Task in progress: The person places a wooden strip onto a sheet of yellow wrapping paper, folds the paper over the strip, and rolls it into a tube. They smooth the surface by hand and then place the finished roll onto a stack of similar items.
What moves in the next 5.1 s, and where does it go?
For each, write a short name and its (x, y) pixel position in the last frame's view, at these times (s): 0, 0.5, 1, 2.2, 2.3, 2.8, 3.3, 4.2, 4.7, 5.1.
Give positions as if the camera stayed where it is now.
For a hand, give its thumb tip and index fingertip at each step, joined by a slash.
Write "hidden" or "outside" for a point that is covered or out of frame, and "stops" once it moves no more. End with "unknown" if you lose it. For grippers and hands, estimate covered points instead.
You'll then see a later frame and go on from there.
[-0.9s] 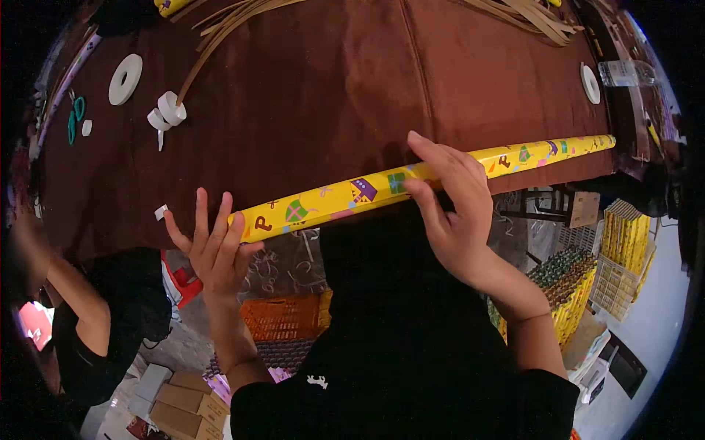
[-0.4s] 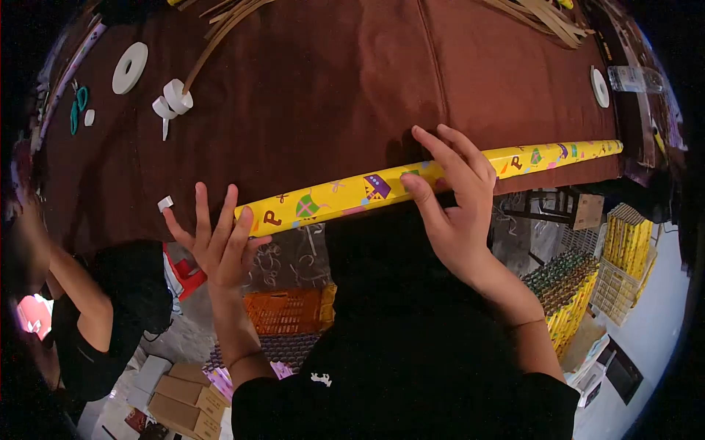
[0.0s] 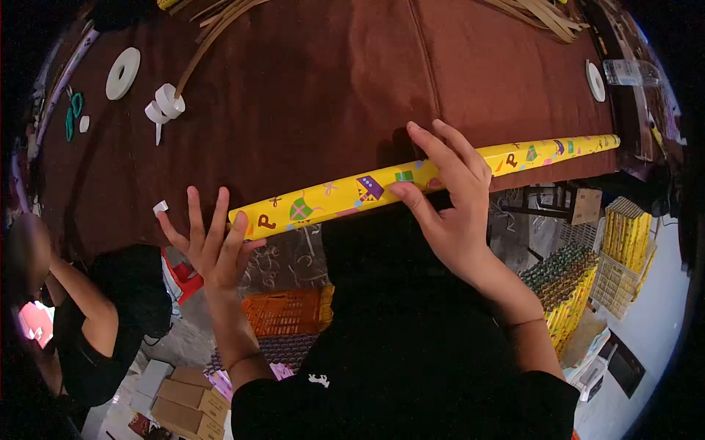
left hand: (263, 240)/(242, 210) (258, 241)/(236, 210) (259, 243)/(239, 205) (256, 243)/(237, 209) (255, 243)/(238, 208) (254, 245)/(237, 208) (256, 244)/(234, 209) (242, 228)/(224, 206) (229, 240)/(192, 210) (246, 237)/(224, 207)
right hand: (399, 187)/(418, 132) (427, 185)/(445, 127) (426, 179)/(439, 125) (435, 188)/(450, 120) (439, 184)/(446, 122) (451, 187)/(451, 128) (473, 177)/(468, 123) (270, 302)/(238, 228) (227, 339)/(184, 291) (278, 285)/(255, 237)

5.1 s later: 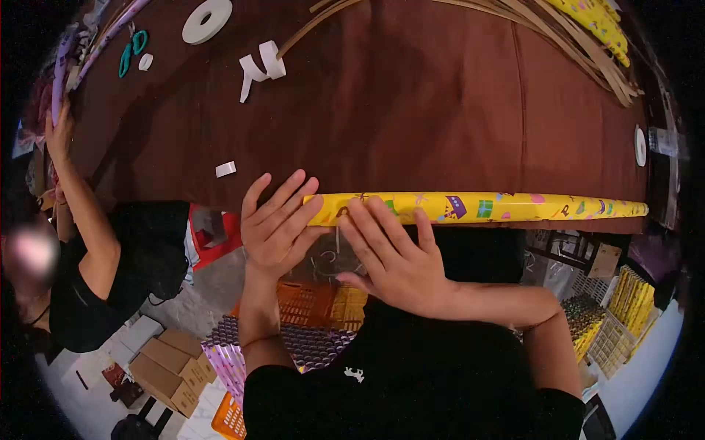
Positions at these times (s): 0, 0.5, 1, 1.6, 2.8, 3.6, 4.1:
yellow patterned wrapping paper roll: (507, 207) (507, 207) (510, 205) (509, 205) (527, 203) (534, 201) (537, 201)
left hand: (324, 222)/(313, 186) (329, 224)/(321, 188) (330, 227)/(318, 188) (313, 207)/(314, 185) (303, 206)/(307, 179) (308, 206)/(306, 177) (298, 207)/(291, 177)
right hand: (343, 277)/(339, 224) (356, 260)/(358, 218) (446, 285)/(445, 261) (462, 255)/(479, 214) (568, 240)/(593, 218) (571, 236)/(584, 222) (605, 222)/(592, 222)

